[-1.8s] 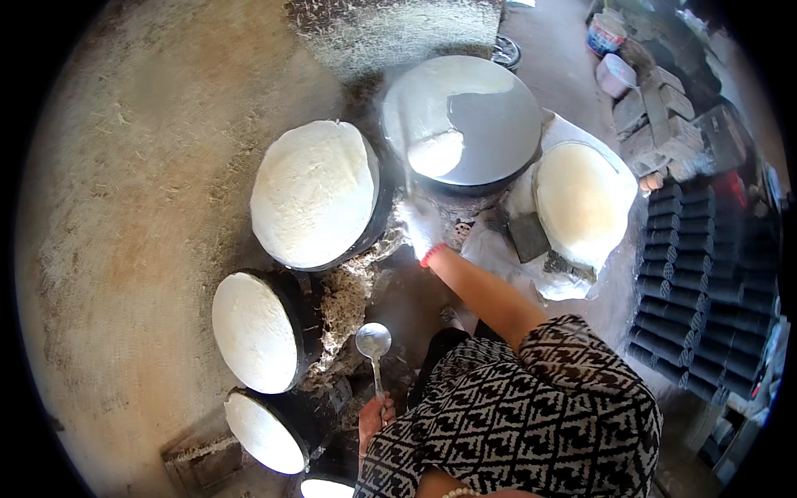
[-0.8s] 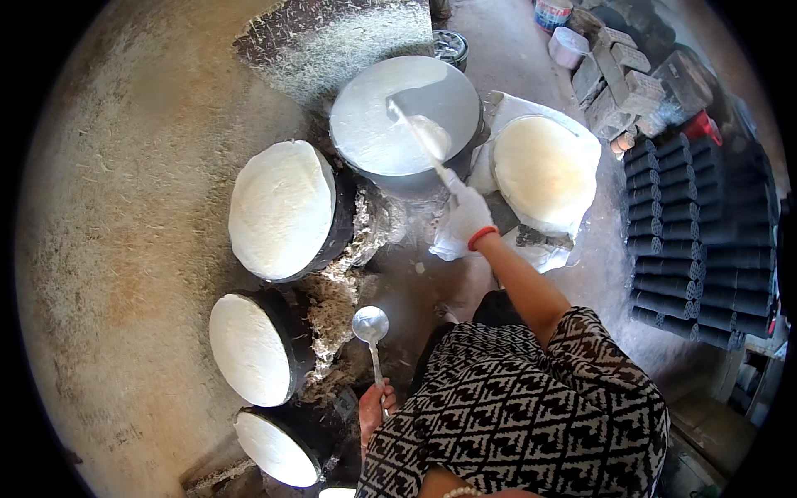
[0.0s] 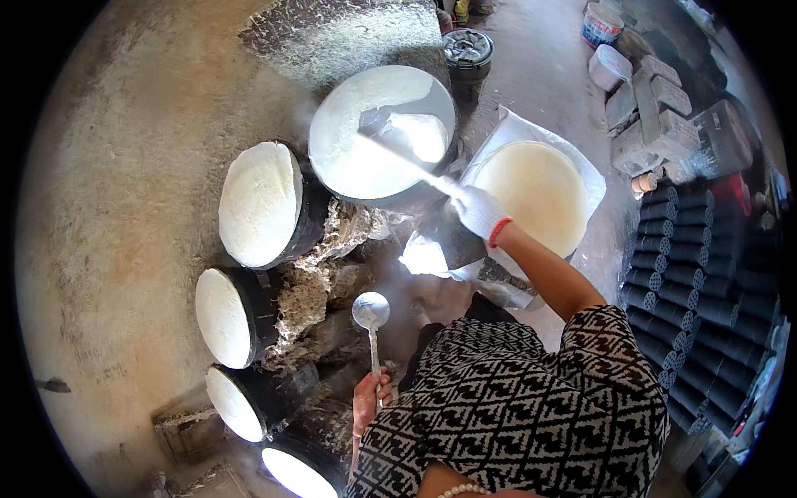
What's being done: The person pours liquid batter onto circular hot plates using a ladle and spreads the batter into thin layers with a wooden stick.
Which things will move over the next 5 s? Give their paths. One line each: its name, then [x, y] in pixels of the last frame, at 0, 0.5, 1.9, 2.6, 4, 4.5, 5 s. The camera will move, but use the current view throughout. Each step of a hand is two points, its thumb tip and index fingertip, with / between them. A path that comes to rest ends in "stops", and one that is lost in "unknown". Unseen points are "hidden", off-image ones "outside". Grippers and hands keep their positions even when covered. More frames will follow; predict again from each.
metal ladle: [372, 334] [389, 320] [333, 299] [341, 171] [369, 387] [333, 397] [264, 412]
wooden spreading stick: [405, 162] [437, 126] [398, 114] hidden [392, 151] [311, 427] [283, 438]
left hand: [375, 373]/[385, 369] [391, 365]/[401, 361] [341, 346]/[353, 338] [348, 191]/[356, 199] [383, 403]/[390, 401] [357, 409]/[364, 405] [291, 438]/[291, 428]
right hand: [456, 190]/[445, 175] [480, 153]/[465, 138] [436, 147]/[425, 129] [417, 208]/[414, 182] [445, 182]/[427, 167] [356, 428]/[331, 405] [314, 205]/[319, 170]

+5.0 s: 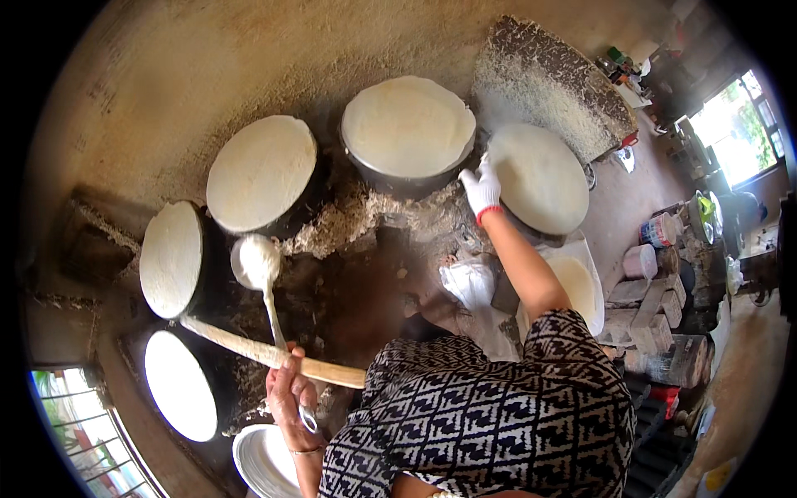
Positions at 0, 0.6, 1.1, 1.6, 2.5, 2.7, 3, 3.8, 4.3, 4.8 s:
metal ladle: [270, 306] [270, 305] [322, 325] [386, 332] [353, 393] [316, 460] [313, 474] [309, 494] [340, 475] outside
wooden spreading stick: [271, 355] [274, 350] [307, 364] [366, 371] [344, 420] [330, 444] [312, 439] [320, 457] [334, 449] outside
thin round pancake: [408, 126] [407, 111] [535, 287] [566, 300] [551, 297] stops
left hand: [286, 361]/[291, 349] [284, 354]/[290, 349] [313, 370]/[324, 360] [369, 378]/[379, 369] [383, 416]/[387, 413] [344, 462]/[354, 461] [335, 479]/[336, 481] outside [344, 477]/[345, 473] outside
right hand: [457, 175]/[480, 157] [453, 120]/[454, 111] [596, 288]/[592, 276] [573, 312]/[576, 305] [414, 418]/[386, 404] [369, 438]/[356, 440] [337, 434]/[329, 435] [339, 454]/[327, 457] [344, 445]/[337, 446] [275, 485]/[269, 494]

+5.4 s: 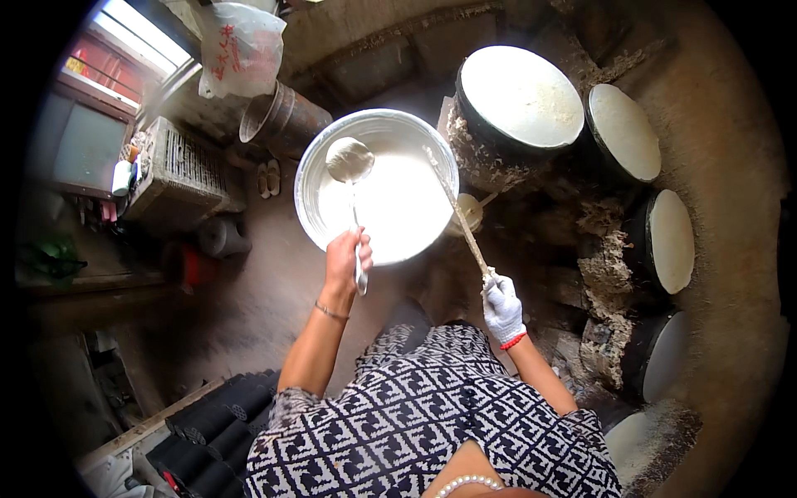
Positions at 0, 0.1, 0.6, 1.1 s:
metal ladle: [352, 199] [337, 201] [517, 219] [671, 371]
wooden spreading stick: [458, 214] [467, 213] [591, 274] [630, 406]
left hand: [355, 225]/[362, 226] [340, 226]/[347, 228] [479, 232]/[487, 243] [669, 355]/[663, 369]
right hand: [485, 291]/[481, 280] [484, 285]/[481, 276] [556, 331]/[559, 327] [602, 404]/[610, 405]

